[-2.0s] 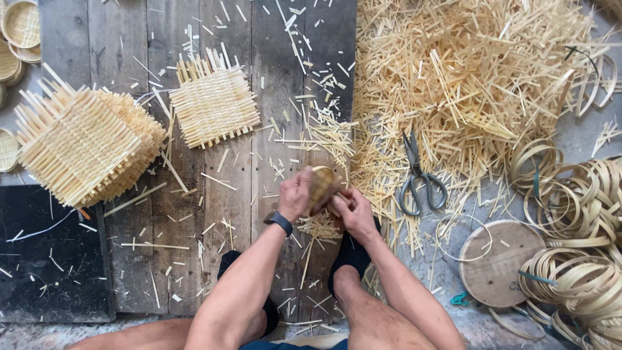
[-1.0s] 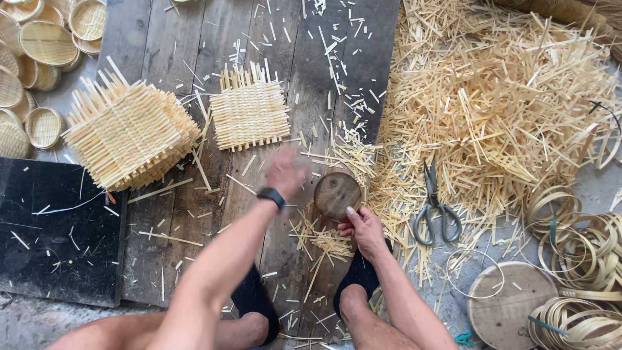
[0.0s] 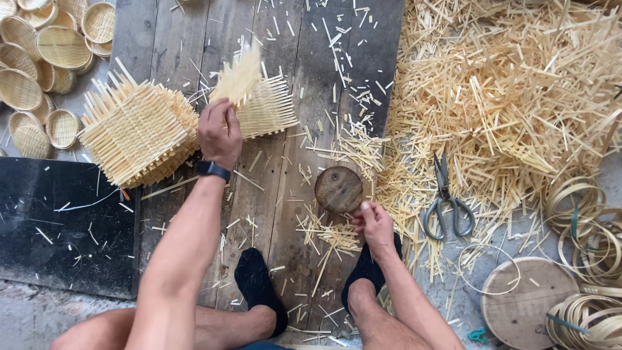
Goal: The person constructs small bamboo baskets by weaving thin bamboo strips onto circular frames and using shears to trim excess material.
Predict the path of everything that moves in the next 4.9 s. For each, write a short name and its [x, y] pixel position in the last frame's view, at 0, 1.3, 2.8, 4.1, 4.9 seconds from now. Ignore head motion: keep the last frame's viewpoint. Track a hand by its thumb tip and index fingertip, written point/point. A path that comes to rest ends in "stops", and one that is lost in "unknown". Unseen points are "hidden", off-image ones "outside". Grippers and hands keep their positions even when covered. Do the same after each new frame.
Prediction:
thin bamboo ring: [489, 269] [489, 269] [489, 269] [489, 269] [396, 270]
square woven bamboo mat: [238, 80] [336, 187] [337, 186] [337, 175] [351, 192]
left hand: [235, 108]/[237, 108] [299, 184]/[294, 183] [313, 180]/[297, 171] [318, 178]/[309, 170] [376, 214]/[384, 221]
right hand: [364, 205]/[358, 205] [365, 195]/[365, 195] [362, 190]/[366, 191] [365, 185]/[367, 182] [437, 317]/[439, 312]

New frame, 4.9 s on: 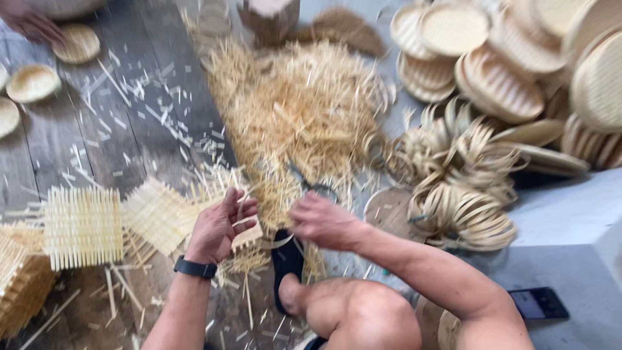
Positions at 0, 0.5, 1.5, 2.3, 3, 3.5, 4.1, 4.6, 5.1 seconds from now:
thin bamboo ring: [266, 224] [253, 272] [233, 235] [243, 247] [233, 215] [233, 212] [238, 211] [236, 217] [239, 220]
left hand: [230, 196]/[242, 200] [200, 223]/[223, 230] [186, 219]/[199, 228] [214, 217]/[208, 233] [209, 221]/[204, 218] [211, 219]/[206, 218] [216, 220]/[209, 220] [213, 221]/[210, 220] [224, 208]/[221, 199]
right hand: [306, 232]/[303, 228] [223, 251]/[219, 242] [253, 199]/[248, 216] [239, 207]/[258, 216] [250, 204]/[254, 201] [251, 202]/[252, 197] [253, 199]/[256, 196] [253, 207]/[257, 203] [241, 235]/[242, 246]

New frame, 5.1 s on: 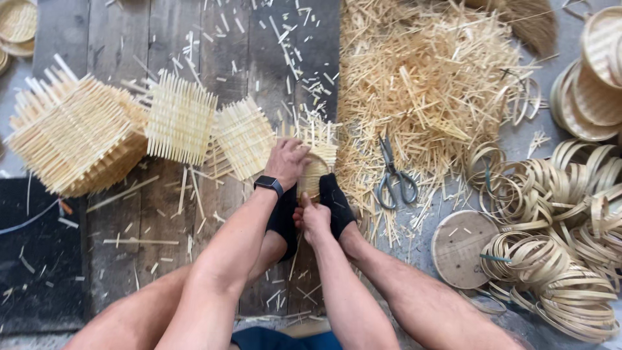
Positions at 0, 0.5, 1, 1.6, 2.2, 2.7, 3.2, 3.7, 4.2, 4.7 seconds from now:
round wooden mold with block handle: hidden hidden hidden [314, 185] [322, 165] [321, 173] [325, 176] [318, 175] stops
metal shears: [392, 172] [392, 172] [392, 172] [392, 172] [392, 186] [372, 186] [367, 186] [361, 178] stops
thin bamboo ring: [309, 177] [309, 174] [307, 177] [314, 188] [321, 165] [320, 174] [325, 176] [318, 175] stops
square woven bamboo mat: [310, 167] [313, 169] [309, 172] [316, 178] [323, 157] [323, 167] [327, 171] [320, 171] stops
left hand: [304, 160]/[304, 150] [307, 150]/[306, 150] [304, 151]/[302, 153] [304, 209]/[310, 204] [324, 183]/[329, 162] [315, 188]/[323, 166] [317, 190]/[328, 169] [323, 187]/[321, 165] [317, 186]/[319, 166] [322, 185]/[324, 167]
right hand: [304, 192]/[300, 203] [327, 173]/[329, 177] [323, 163]/[327, 171] [407, 202]/[414, 195] [377, 216]/[386, 206] [362, 206]/[378, 197] [364, 201]/[378, 202] [366, 191]/[377, 189] [365, 193]/[376, 194] [365, 193]/[378, 187]

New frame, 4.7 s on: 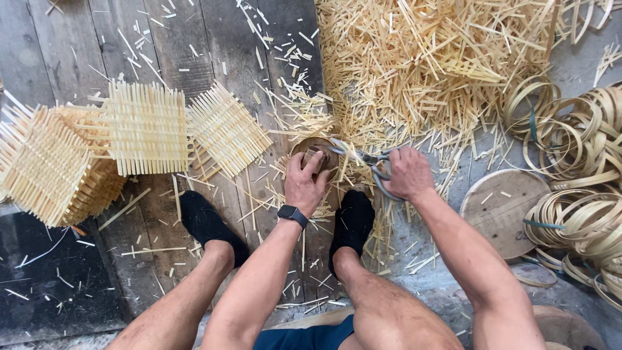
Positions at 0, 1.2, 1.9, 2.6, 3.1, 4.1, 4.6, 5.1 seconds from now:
round wooden mold with block handle: [315, 160] [314, 166] [313, 168] [313, 169] [323, 177] [313, 177] [324, 183] [345, 177]
metal shears: [369, 161] [367, 162] [356, 159] [379, 157] [399, 149] stops
thin bamboo ring: [315, 160] [314, 165] [313, 168] [313, 169] [323, 175] [313, 177] [317, 171] [305, 196]
square woven bamboo mat: [315, 158] [314, 163] hidden hidden hidden hidden [317, 171] [305, 196]
left hand: [323, 175]/[321, 154] [322, 181]/[313, 154] [318, 182]/[326, 157] [311, 183]/[318, 158] [306, 164]/[306, 157] [299, 183]/[306, 184] [311, 170]/[312, 162] [295, 161]/[293, 162]
right hand: [380, 169]/[396, 160] [385, 167]/[392, 163] [369, 171]/[386, 159] [390, 168]/[405, 170] [340, 166]/[342, 156] [331, 180]/[334, 185] [317, 187]/[328, 180] [361, 175]/[351, 177]

